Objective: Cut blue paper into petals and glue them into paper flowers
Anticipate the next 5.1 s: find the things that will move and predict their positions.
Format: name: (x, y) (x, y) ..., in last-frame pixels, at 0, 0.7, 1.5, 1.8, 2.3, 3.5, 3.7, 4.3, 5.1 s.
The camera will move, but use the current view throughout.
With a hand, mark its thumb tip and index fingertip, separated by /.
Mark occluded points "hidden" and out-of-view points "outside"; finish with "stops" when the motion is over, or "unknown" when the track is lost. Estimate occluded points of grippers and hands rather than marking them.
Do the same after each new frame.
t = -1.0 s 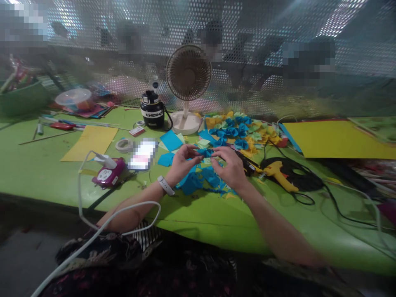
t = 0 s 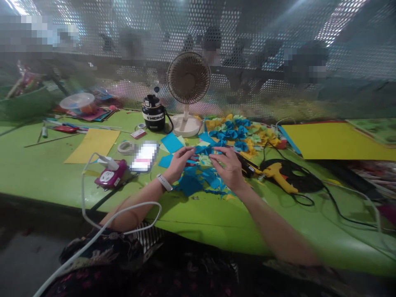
blue paper piece: hidden hidden hidden hidden (187, 161) (186, 157) (188, 155) (193, 154) (202, 153)
left hand: (198, 149)/(195, 151) (200, 153)/(197, 154) (200, 154)/(198, 155) (194, 145)/(191, 147) (174, 129)/(175, 132) (178, 132)/(177, 135) (179, 133)/(178, 136) (193, 144)/(190, 149) (204, 157)/(202, 155)
right hand: (212, 158)/(208, 157) (210, 158)/(210, 159) (248, 138)/(248, 141) (230, 144)/(231, 145) (199, 161)/(198, 162) (191, 155)/(190, 151) (190, 150)/(192, 151) (196, 159)/(190, 156) (207, 156)/(211, 156)

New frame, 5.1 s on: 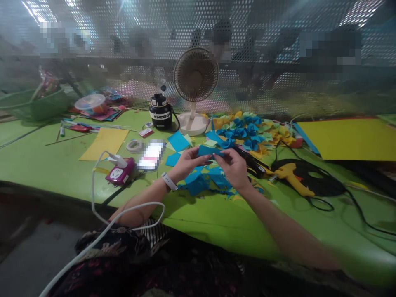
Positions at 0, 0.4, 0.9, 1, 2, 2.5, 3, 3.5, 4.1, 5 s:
blue paper piece: (209, 153) (210, 152) (209, 153) (209, 153) (210, 152) (212, 153) (204, 146) (208, 154) stops
left hand: (211, 157)/(209, 154) (210, 156)/(208, 156) (210, 156)/(208, 157) (210, 156)/(208, 157) (210, 154)/(204, 148) (210, 155)/(204, 146) (204, 148)/(197, 141) (211, 159)/(207, 146) (211, 160)/(207, 147) (206, 149)/(200, 156)
right hand: (214, 155)/(219, 156) (214, 155)/(219, 156) (214, 155)/(220, 156) (214, 154)/(221, 155) (216, 152)/(223, 160) (210, 158)/(211, 159) (216, 155)/(218, 157) (212, 156)/(218, 163) (212, 157)/(220, 163) (206, 161)/(209, 168)

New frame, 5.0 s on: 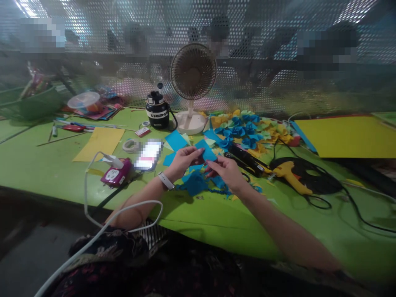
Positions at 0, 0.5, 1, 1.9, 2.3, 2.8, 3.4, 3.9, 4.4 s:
blue paper piece: (205, 151) (206, 152) (209, 153) (211, 154) (213, 158) (211, 161) (208, 160) (208, 156) (207, 153)
left hand: (205, 148)/(198, 155) (208, 155)/(200, 160) (210, 156)/(208, 157) (212, 159)/(210, 164) (213, 160)/(209, 166) (216, 166)/(206, 170) (213, 163)/(207, 167) (212, 160)/(205, 164) (212, 157)/(205, 161)
right hand: (204, 161)/(207, 167) (213, 160)/(209, 159) (211, 157)/(213, 159) (212, 156)/(216, 160) (214, 153)/(218, 156) (212, 156)/(216, 162) (210, 157)/(218, 168) unknown

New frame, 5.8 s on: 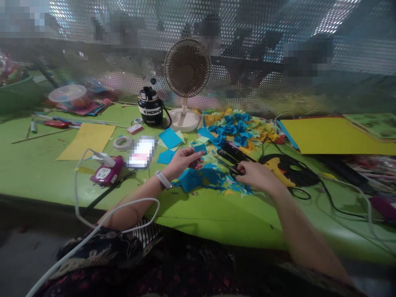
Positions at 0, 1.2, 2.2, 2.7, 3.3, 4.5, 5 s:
black-handled scissors: (234, 169) (218, 169) stops
right hand: (238, 176)/(238, 173) (212, 174)/(218, 173) stops

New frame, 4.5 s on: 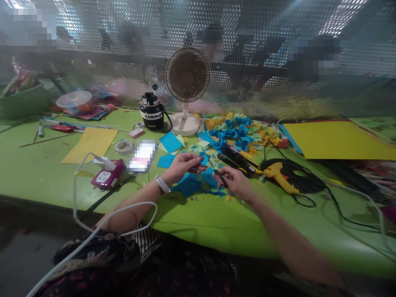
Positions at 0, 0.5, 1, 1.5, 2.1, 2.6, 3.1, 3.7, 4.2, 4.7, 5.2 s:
blue paper piece: (203, 158) (203, 160) (204, 162) (203, 161) (198, 158) (195, 155) (191, 152) (199, 156) (165, 135) (166, 137) hidden
blue paper piece: hidden hidden hidden hidden hidden hidden hidden hidden (176, 161) (171, 159) (187, 151)
left hand: (205, 158)/(200, 161) (204, 157)/(200, 160) (205, 159)/(202, 162) (203, 158)/(202, 162) (200, 153)/(198, 155) (201, 158)/(200, 148) (198, 153)/(193, 143) (194, 148)/(192, 143) (164, 126)/(162, 124) (164, 127)/(163, 124) (183, 137)/(182, 135)
right hand: (210, 177)/(219, 180) (210, 177)/(220, 180) (211, 175)/(219, 180) (211, 176)/(221, 181) (215, 170)/(221, 172) (214, 171)/(217, 170) (214, 168)/(217, 168) (200, 159)/(207, 162) (184, 155)/(185, 156) (166, 163)/(170, 158) (187, 154)/(188, 146)

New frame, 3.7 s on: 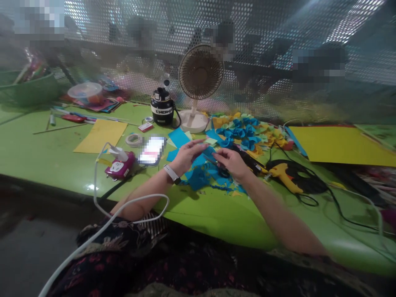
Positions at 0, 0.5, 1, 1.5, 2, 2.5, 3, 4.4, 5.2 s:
blue paper piece: (209, 152) (177, 130) (178, 132) hidden hidden hidden hidden hidden hidden
blue paper piece: hidden (185, 157) (179, 155) (197, 147) (210, 152) (217, 155) stops
left hand: (205, 144)/(203, 139) (177, 121)/(175, 119) (177, 122)/(176, 120) (196, 132)/(194, 130) (208, 151)/(203, 149) (212, 154)/(209, 152) (218, 159)/(215, 152) stops
right hand: (211, 155)/(216, 159) (193, 151)/(194, 152) (174, 158)/(178, 153) (197, 150)/(198, 142) (220, 159)/(216, 146) (221, 160)/(220, 160) (221, 157)/(223, 161) (219, 159)/(223, 164) (218, 160)/(221, 166)

